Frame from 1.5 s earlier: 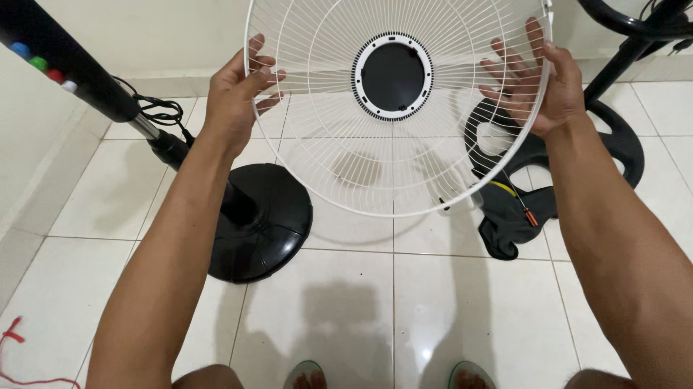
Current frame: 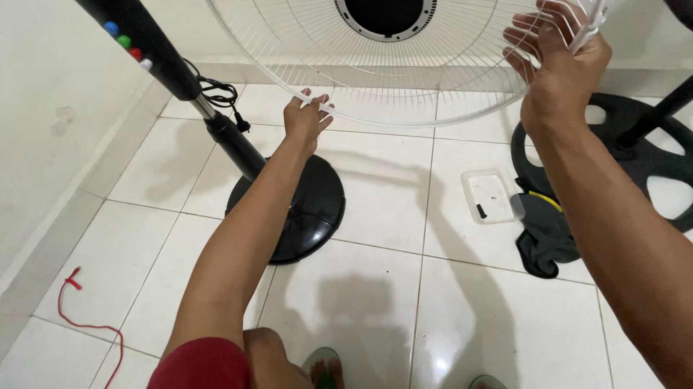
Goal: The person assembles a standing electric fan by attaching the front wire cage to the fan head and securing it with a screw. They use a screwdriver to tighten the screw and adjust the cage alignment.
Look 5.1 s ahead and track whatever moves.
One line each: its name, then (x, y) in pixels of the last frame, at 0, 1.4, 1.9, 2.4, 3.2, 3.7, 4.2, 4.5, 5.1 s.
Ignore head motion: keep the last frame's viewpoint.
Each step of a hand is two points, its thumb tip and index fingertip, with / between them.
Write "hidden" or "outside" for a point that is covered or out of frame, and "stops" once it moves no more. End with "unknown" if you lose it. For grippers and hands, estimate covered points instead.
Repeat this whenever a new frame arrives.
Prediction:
white wire front fan cage: (390, 27) (385, 32) (408, 29) (443, 34) (428, 41) (436, 41) (439, 46) (444, 43) (452, 37)
left hand: (315, 98)/(309, 91) (329, 105)/(331, 108) (344, 95)/(342, 94) (353, 107)/(346, 100) (351, 104)/(343, 105) (358, 104)/(363, 110) (402, 126)/(407, 129) (396, 115)/(396, 122) (416, 123)/(421, 137)
right hand: (545, 23)/(538, 10) (528, 39)/(525, 18) (532, 48)/(549, 13) (563, 39)/(551, 33) (542, 50)/(532, 45) (534, 64)/(524, 53) (519, 74)/(508, 63) (515, 79)/(506, 69) (513, 84)/(503, 72)

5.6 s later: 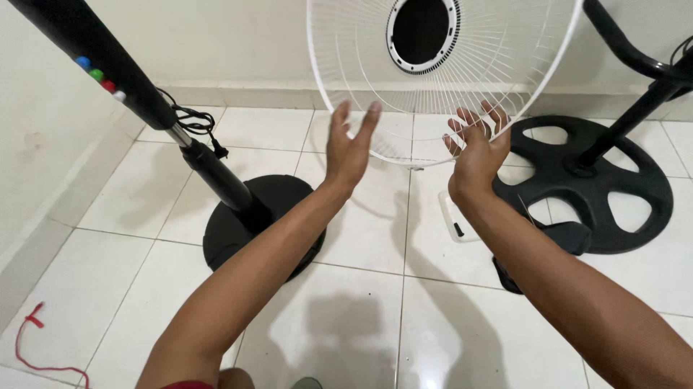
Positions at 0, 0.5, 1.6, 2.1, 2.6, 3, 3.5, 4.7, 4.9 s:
white wire front fan cage: (431, 45) (409, 90) hidden hidden hidden hidden hidden hidden hidden
left hand: (377, 110)/(347, 103) (408, 44)/(407, 30) unknown
right hand: (467, 131)/(482, 107) (468, 139)/(471, 120) unknown

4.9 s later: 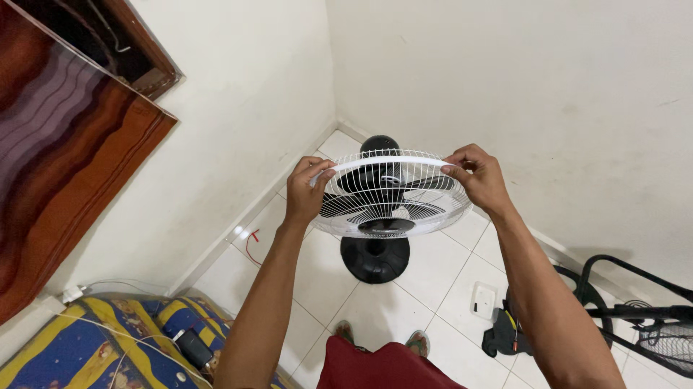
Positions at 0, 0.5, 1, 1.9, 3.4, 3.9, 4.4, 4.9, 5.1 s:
white wire front fan cage: (387, 202) (388, 201) (390, 201) (394, 201) (381, 200) (385, 199) (394, 219) (389, 235) (388, 229)
left hand: (334, 170)/(335, 163) (334, 169)/(333, 165) (397, 189)/(369, 135) (413, 208)/(418, 140) (344, 207)/(303, 170) (336, 209)/(294, 174) (313, 233)/(298, 206) (342, 262)/(330, 237) (362, 263)/(353, 237)
right hand: (443, 168)/(447, 165) (428, 199)/(449, 147) (431, 203)/(446, 153) (436, 215)/(455, 157) (420, 207)/(439, 150) (445, 216)/(477, 181) (473, 219)/(504, 197) (425, 266)/(448, 242) (414, 261)/(425, 239)

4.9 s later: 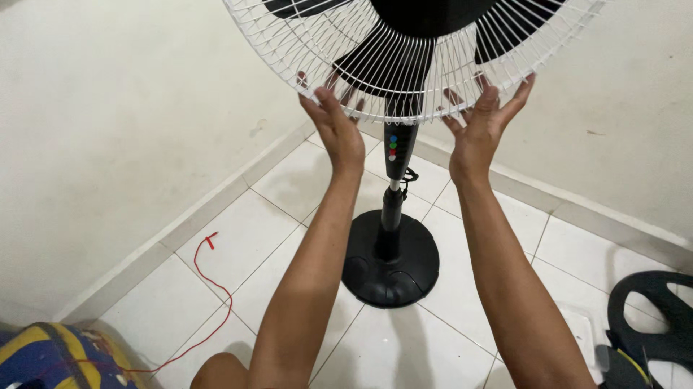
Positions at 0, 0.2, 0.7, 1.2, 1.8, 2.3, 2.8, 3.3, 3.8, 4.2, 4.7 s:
white wire front fan cage: (417, 27) (414, 23) (416, 22) (416, 24) (417, 23) (420, 24) (420, 27) (418, 28) (415, 35) (415, 40) (417, 43)
left hand: (320, 94)/(301, 83) (361, 102)/(342, 86) (362, 101)/(345, 87) (363, 102)/(342, 88) (366, 103)/(343, 92) (365, 110)/(348, 99) (372, 120)/(371, 112) (366, 116)/(370, 111) (367, 117)/(373, 116) (366, 116)/(371, 115) (369, 122)/(369, 115)
right hand: (496, 96)/(526, 80) (467, 107)/(479, 87) (442, 113)/(439, 107) (442, 109)/(439, 103) stops

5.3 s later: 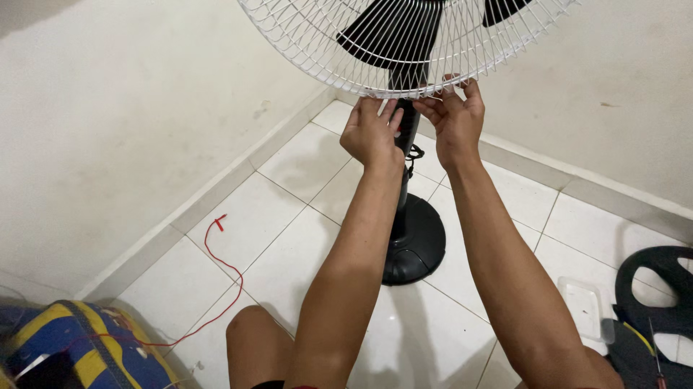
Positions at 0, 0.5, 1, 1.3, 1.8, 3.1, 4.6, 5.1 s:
white wire front fan cage: (418, 13) (432, 1) outside outside outside outside outside outside
left hand: (370, 95)/(374, 94) (265, 40)/(254, 23) (263, 27)/(251, 3) (254, 26)/(249, 8) outside/(262, 6) outside outside outside

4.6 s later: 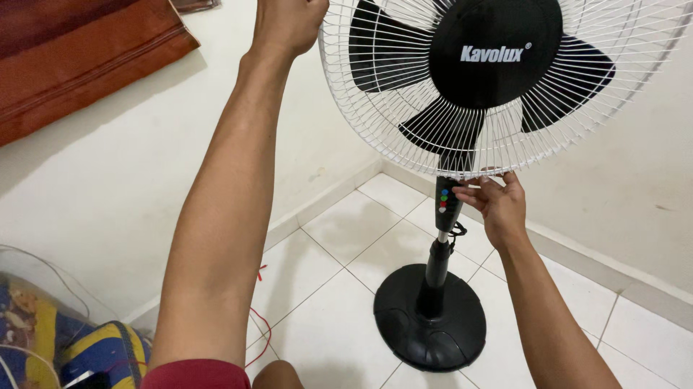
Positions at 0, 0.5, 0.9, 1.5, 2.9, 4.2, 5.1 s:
white wire front fan cage: (496, 50) (492, 55) (495, 58) (492, 68) (487, 84) (481, 92) (475, 102)
left hand: outside/(312, 5) (314, 13)/(327, 19) (314, 38)/(324, 39) (319, 80)/(331, 73) (362, 147)/(366, 139) (386, 158)/(384, 154) (386, 163)/(389, 164)

